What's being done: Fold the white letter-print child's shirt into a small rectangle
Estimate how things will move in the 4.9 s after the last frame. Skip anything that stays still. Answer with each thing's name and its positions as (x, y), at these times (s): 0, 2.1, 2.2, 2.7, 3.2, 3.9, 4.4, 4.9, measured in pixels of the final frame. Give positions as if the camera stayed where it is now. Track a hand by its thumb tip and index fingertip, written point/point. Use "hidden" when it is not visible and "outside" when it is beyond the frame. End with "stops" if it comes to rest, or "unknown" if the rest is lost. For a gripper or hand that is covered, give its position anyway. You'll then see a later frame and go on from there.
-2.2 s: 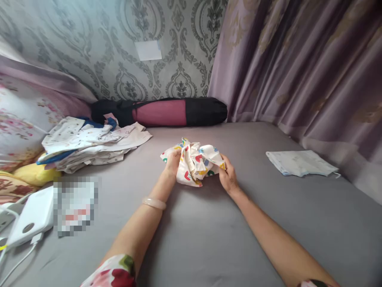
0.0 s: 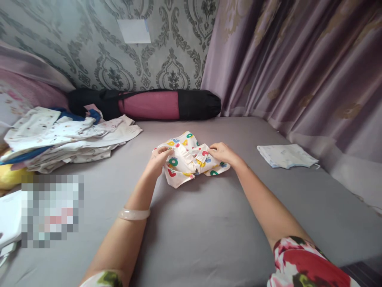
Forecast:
white letter-print child's shirt: (190, 160) (200, 112) (201, 112) (188, 133) (203, 132) (199, 125) (205, 111) (213, 142)
left hand: (176, 151)/(174, 151) (152, 32)/(146, 41) (144, 25)/(141, 41) (154, 43)/(145, 53) (151, 37)/(147, 55) (159, 42)/(155, 51) (140, 30)/(144, 31) unknown
right hand: (207, 150)/(207, 153) (261, 52)/(253, 69) (278, 69)/(261, 80) (275, 73)/(258, 78) (283, 61)/(258, 71) (257, 51)/(251, 59) (274, 39)/(261, 43) unknown

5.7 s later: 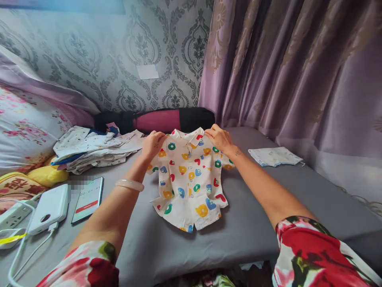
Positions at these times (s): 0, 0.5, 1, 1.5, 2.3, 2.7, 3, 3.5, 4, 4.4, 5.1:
white letter-print child's shirt: (189, 178) (191, 186) (189, 187) (190, 188) (189, 183) (188, 182) (188, 182) (188, 182) (188, 181) (189, 181) (192, 182)
left hand: (166, 136)/(166, 137) (170, 143)/(171, 145) (171, 145)/(170, 148) (178, 145)/(178, 146) (167, 145)/(162, 153) (157, 153)/(152, 155) (154, 149)/(148, 153) (152, 150)/(152, 151) (154, 150)/(149, 147) (178, 155)/(177, 151) (184, 152)/(184, 149)
right hand: (206, 133)/(204, 134) (206, 142)/(204, 143) (203, 144)/(201, 146) (199, 144)/(199, 145) (214, 141)/(214, 149) (222, 150)/(222, 149) (224, 147)/(225, 150) (226, 148)/(225, 148) (225, 148)/(225, 146) (200, 153)/(202, 149) (190, 140)/(192, 142)

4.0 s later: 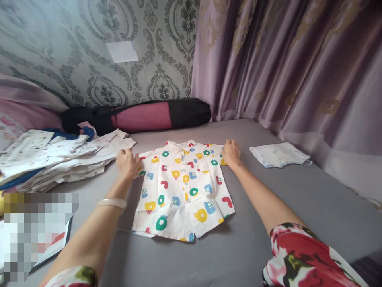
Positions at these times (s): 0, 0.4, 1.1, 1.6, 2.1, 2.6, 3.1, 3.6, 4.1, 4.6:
left hand: (139, 154)/(134, 151) (170, 157)/(169, 152) (176, 155)/(177, 151) (177, 155)/(179, 151) (178, 154)/(177, 148) (179, 154)/(175, 147) (161, 173)/(160, 162) (144, 197)/(137, 202) (147, 210)/(132, 221) (145, 201)/(139, 198)
right hand: (224, 147)/(224, 145) (196, 155)/(198, 148) (184, 138)/(185, 141) (184, 142)/(184, 142) (185, 140)/(186, 136) (184, 149)/(190, 142) (207, 166)/(202, 159) (224, 180)/(233, 188) (222, 200)/(236, 201) (226, 181)/(229, 185)

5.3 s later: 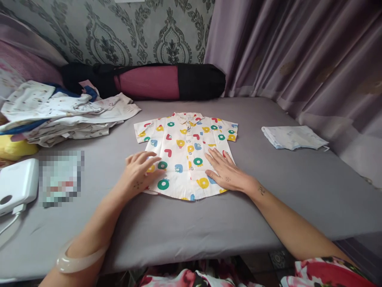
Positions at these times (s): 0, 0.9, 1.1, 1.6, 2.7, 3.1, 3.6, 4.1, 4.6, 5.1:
left hand: (162, 170)/(161, 162) (167, 172)/(170, 157) (164, 164)/(165, 150) (157, 146)/(158, 144) (215, 130)/(215, 126) (216, 126)/(215, 122) (234, 130)/(231, 130) (237, 136)/(233, 131) (232, 129)/(231, 129) (217, 116)/(212, 114)
right hand: (206, 172)/(204, 155) (209, 170)/(202, 159) (210, 168)/(207, 154) (216, 159)/(220, 147) (236, 151)/(233, 155) (235, 152)/(235, 158) (233, 154)/(235, 160) (235, 154)/(236, 161) (237, 153)/(240, 162) (238, 153)/(235, 157)

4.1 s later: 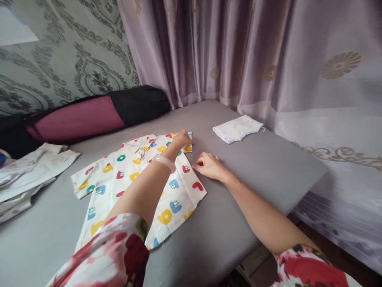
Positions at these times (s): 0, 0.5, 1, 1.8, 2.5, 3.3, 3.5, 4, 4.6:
white letter-print child's shirt: (148, 181) (147, 181) (148, 185) (147, 188) stops
left hand: (194, 143)/(190, 140) (187, 139)/(186, 139) (163, 134)/(160, 133) (143, 147)/(141, 148) (147, 154)/(146, 149) (146, 156)/(148, 149) (146, 157)/(148, 148) (150, 159)/(155, 150) (145, 152)/(149, 149)
right hand: (193, 165)/(197, 171) (195, 163)/(199, 171) (196, 162)/(195, 167) (196, 161)/(195, 165) (183, 164)/(179, 158) (153, 155)/(155, 145) (153, 152)/(154, 145) (164, 143)/(160, 135) (164, 139)/(162, 134)

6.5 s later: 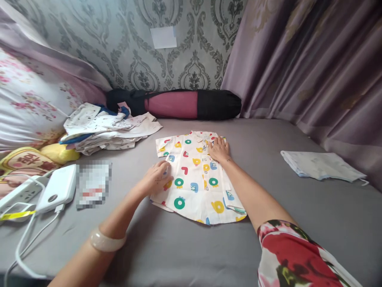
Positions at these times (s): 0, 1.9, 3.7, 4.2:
left hand: (172, 177)/(171, 168) (160, 181)/(157, 185) (169, 170)/(169, 171) (190, 148)/(193, 145)
right hand: (210, 143)/(216, 138) (163, 149)/(160, 147) (205, 145)/(206, 147) (197, 147)/(211, 136)

